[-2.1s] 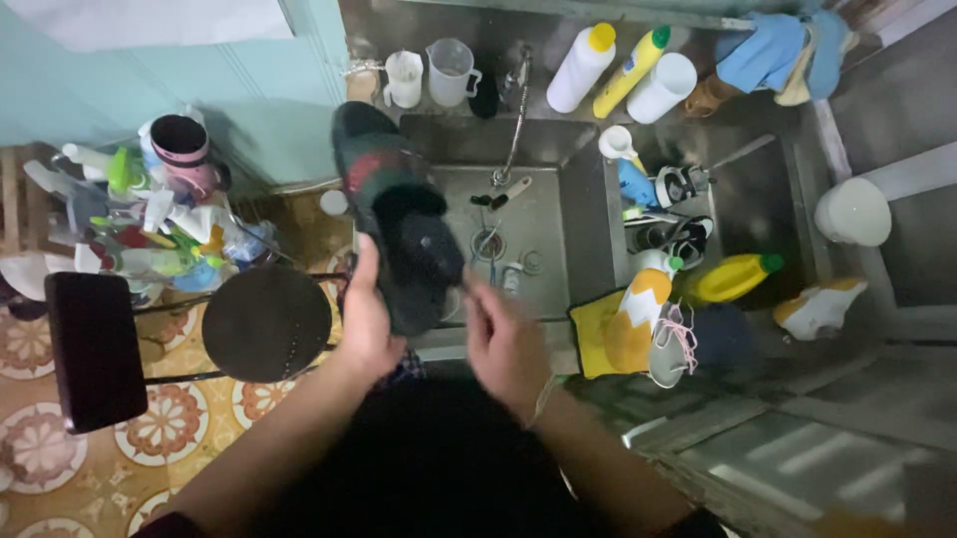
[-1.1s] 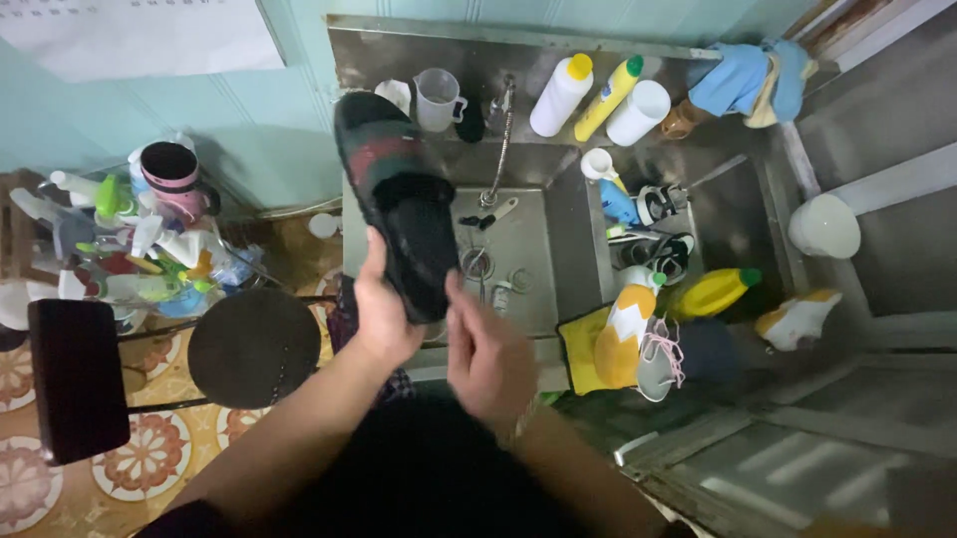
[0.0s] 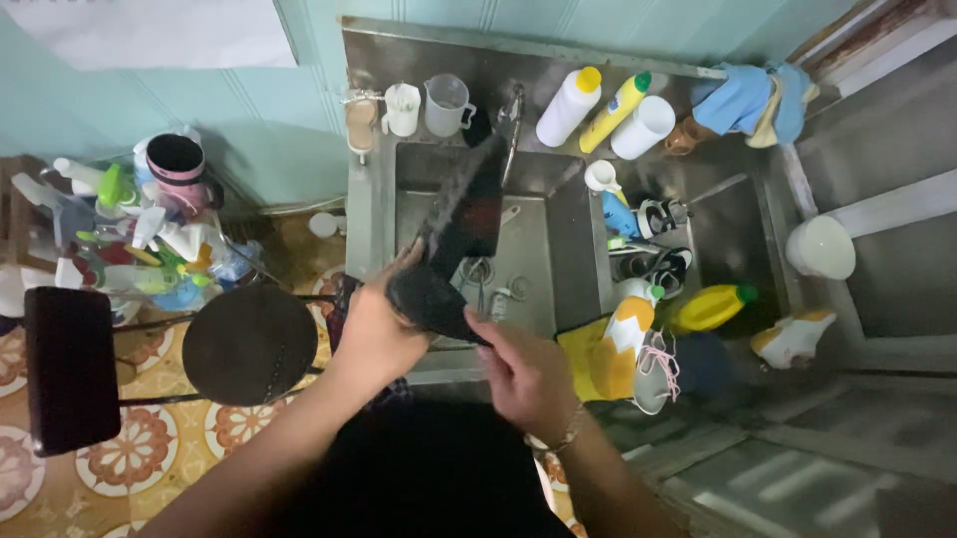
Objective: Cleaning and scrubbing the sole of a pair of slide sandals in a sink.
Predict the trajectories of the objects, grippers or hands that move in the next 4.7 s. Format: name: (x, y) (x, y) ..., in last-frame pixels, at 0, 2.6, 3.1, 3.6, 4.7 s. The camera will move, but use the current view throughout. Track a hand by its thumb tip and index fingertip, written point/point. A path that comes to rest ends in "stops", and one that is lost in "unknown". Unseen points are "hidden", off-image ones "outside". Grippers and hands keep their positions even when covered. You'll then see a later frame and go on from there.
black slide sandal with red and green strap: (461, 224) (381, 396) hidden hidden (465, 392)
black scrub brush: (444, 311) (526, 326) stops
white brush with orange handle: (508, 215) (413, 120) (442, 127) (471, 135) (457, 398)
left hand: (437, 316)/(436, 285) (325, 443)/(326, 409) unknown
right hand: (488, 342)/(476, 307) (427, 128)/(429, 124) (397, 96)/(404, 94) (480, 134)/(473, 138) (469, 397)/(475, 401)

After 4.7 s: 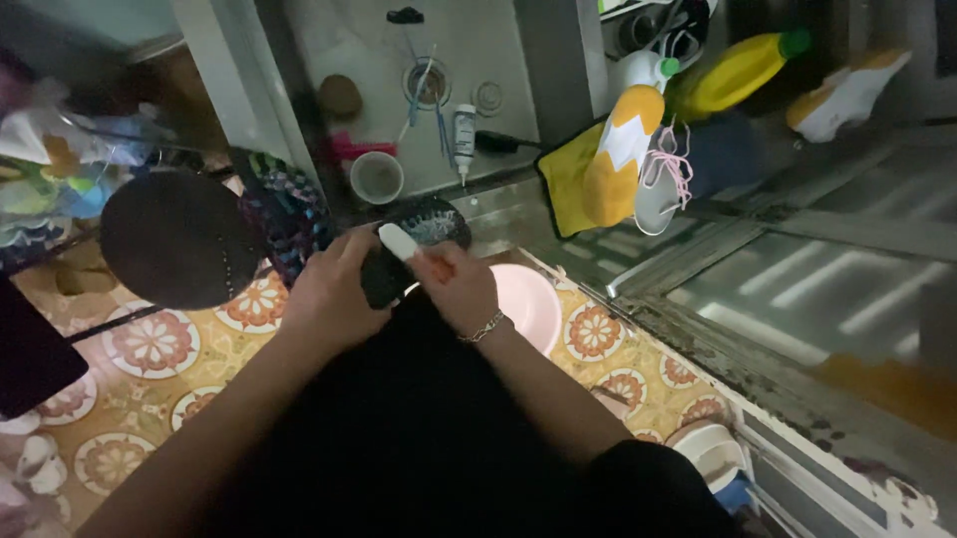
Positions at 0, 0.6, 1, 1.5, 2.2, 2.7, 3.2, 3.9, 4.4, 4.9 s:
black slide sandal with red and green strap: (411, 251) (404, 256) (403, 254) (412, 238) (411, 239) (410, 241) (407, 236) (403, 239) (408, 231) (404, 246)
white brush with orange handle: (416, 254) (426, 222) (421, 228) (483, 233) (448, 233) (462, 199) (401, 230) (426, 242) (395, 261) (444, 221)
left hand: (395, 297)/(376, 240) (393, 293)/(379, 252) (389, 301)/(374, 254) (391, 288)/(368, 234) (390, 293)/(370, 230) (384, 297)/(371, 245) (384, 288)/(366, 233) (406, 273)/(361, 218) (412, 273)/(359, 198) (411, 274)/(366, 199)
right hand: (432, 247)/(444, 248) (432, 227)/(445, 225) (428, 234)/(440, 231) (472, 241)/(475, 245) (446, 241)/(453, 239) (445, 210)/(456, 210) (414, 228)/(425, 223) (422, 257)/(432, 255) (404, 261)/(417, 248) (430, 234)/(438, 219)

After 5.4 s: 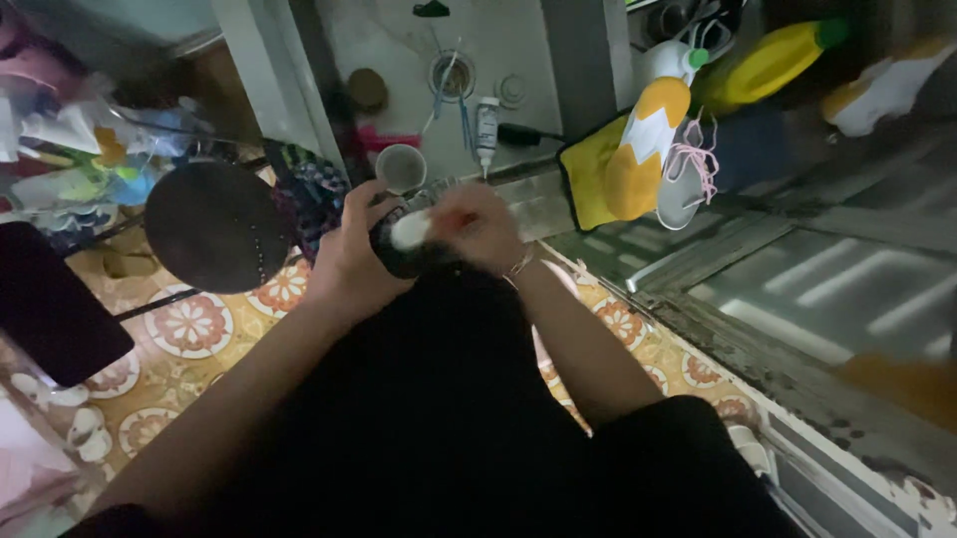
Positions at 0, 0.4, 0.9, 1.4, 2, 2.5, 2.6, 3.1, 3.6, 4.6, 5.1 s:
black slide sandal with red and green strap: (414, 232) (422, 222) (431, 220) (433, 218) (439, 214) (438, 221) (444, 212) (419, 219) (401, 219) (271, 167) (287, 122)
white brush with orange handle: (432, 224) (459, 232) (449, 259) (434, 270) (436, 261) (467, 234) (438, 244) (489, 221) (433, 237) (419, 173) (453, 66)
left hand: (427, 259)/(378, 180) (417, 264)/(387, 193) (428, 261)/(397, 199) (425, 260)/(396, 199) (428, 263)/(402, 200) (430, 265)/(400, 193) (427, 263)/(397, 191) (419, 256)/(378, 192) (380, 232)/(380, 219) (294, 237)/(243, 199) (288, 225)/(249, 159)
right hand: (426, 239)/(436, 221) (443, 246)/(455, 229) (444, 271)/(449, 254) (441, 274)/(447, 262) (440, 268)/(448, 255) (451, 250)/(458, 245) (441, 251)/(451, 244) (475, 228)/(486, 229) (442, 235)/(454, 229) (438, 184)/(427, 171) (455, 91)/(468, 55)

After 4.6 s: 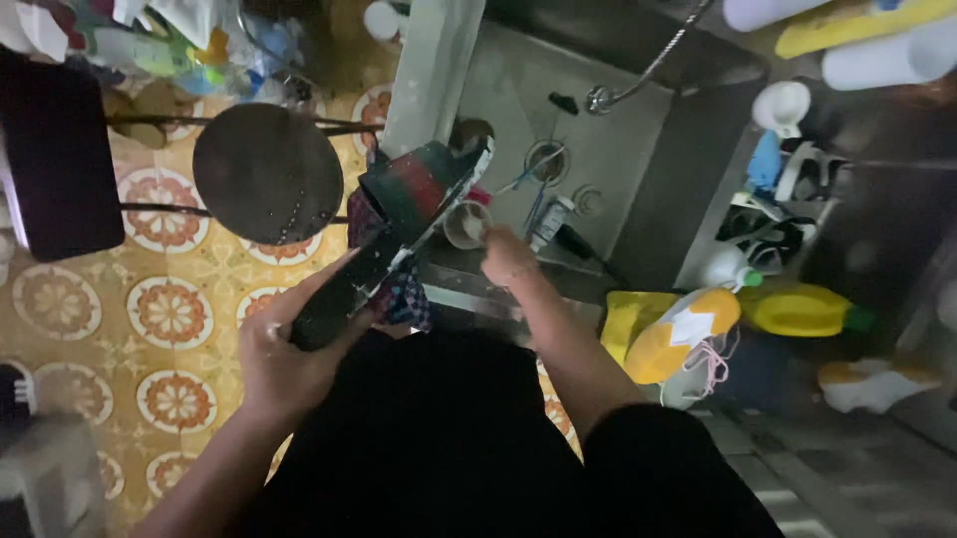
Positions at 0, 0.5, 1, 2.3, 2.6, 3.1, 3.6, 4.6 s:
black slide sandal with red and green strap: (392, 239) (461, 289) (471, 325) (429, 283) (433, 281) (492, 254) (505, 272) (442, 283)
white brush with orange handle: (481, 232) (614, 295) (507, 379) (408, 396) (402, 399) (709, 260) (687, 226) (472, 264)
left hand: (372, 314)/(350, 256) (395, 357)/(410, 311) (385, 391)/(402, 361) (358, 372)/(367, 333) (367, 367)/(371, 313) (371, 361)/(369, 275) (402, 357)/(370, 253) (428, 301)/(399, 226)
right hand: (491, 253)/(488, 232) (601, 312)/(632, 296) (527, 385)/(557, 369) (403, 414)/(422, 400) (404, 410)/(420, 395) (651, 294)/(663, 276) (584, 275)/(637, 207) (464, 292)/(496, 272)

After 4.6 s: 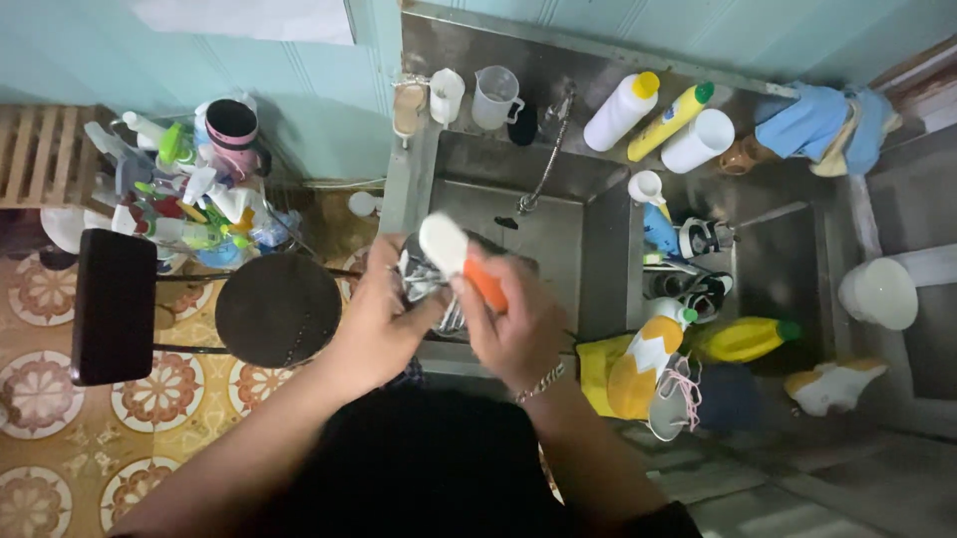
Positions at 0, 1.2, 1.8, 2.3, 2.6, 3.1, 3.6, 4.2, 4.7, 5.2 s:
black slide sandal with red and green strap: (449, 281) (463, 282) (450, 288) (472, 283) (473, 281) (450, 286) (457, 281) (436, 252) (439, 208) (457, 224)
white brush with orange handle: (464, 262) (454, 300) (485, 282) (434, 311) (440, 307) (522, 264) (470, 294) (476, 288) (468, 277) (465, 243)
left hand: (442, 295)/(420, 250) (446, 326)/(436, 250) (435, 315)/(396, 257) (440, 330)/(414, 266) (441, 329)/(426, 268) (427, 328)/(410, 268) (425, 326)/(402, 264) (371, 275)/(363, 245) (369, 266)/(347, 236) (391, 263)/(373, 235)
right hand: (462, 280)/(478, 264) (454, 309)/(469, 293) (474, 298)/(486, 280) (452, 308)/(465, 296) (461, 305)/(472, 292) (504, 280)/(517, 270) (486, 289)/(496, 284) (474, 298)/(480, 290) (458, 289)/(473, 271) (460, 261)/(481, 244)

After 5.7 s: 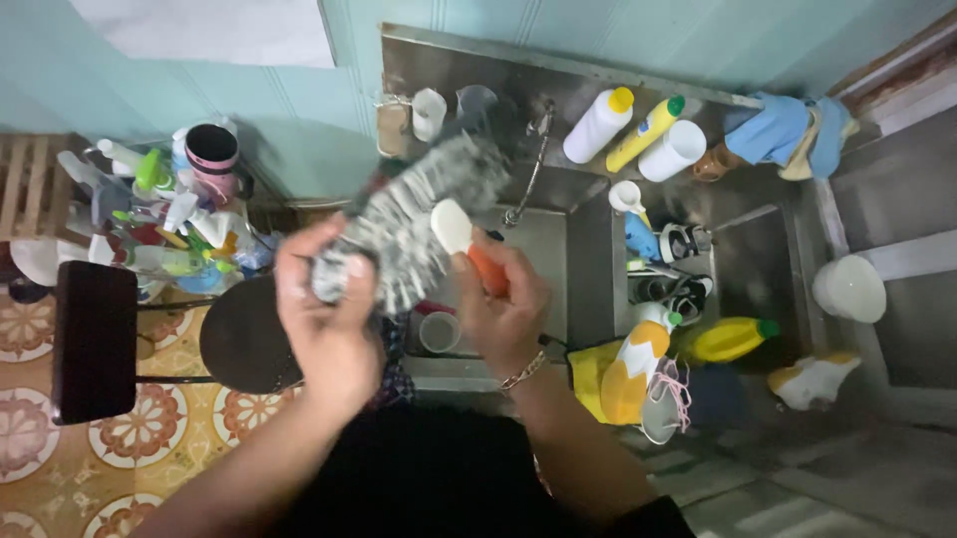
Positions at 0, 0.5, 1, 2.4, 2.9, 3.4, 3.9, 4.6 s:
black slide sandal with red and green strap: (422, 209) (439, 241) (409, 237) (428, 182) (424, 156) (452, 160) (419, 163) (450, 224)
white brush with orange handle: (468, 247) (474, 212) (472, 226) (454, 267) (446, 272) (439, 273) (439, 303) (476, 291)
left hand: (367, 267)/(344, 239) (378, 280)/(354, 253) (346, 265)/(318, 235) (353, 237)/(320, 212) (368, 238)/(334, 215) (371, 244)/(342, 221) (373, 253)/(344, 226) (419, 281)/(403, 233)
right hand: (456, 252)/(475, 232) (464, 231)/(483, 213) (464, 244)/(484, 224) (447, 278)/(468, 259) (434, 285)/(456, 270) (426, 293)/(450, 273) (432, 307)/(452, 287) (461, 298)/(480, 281)

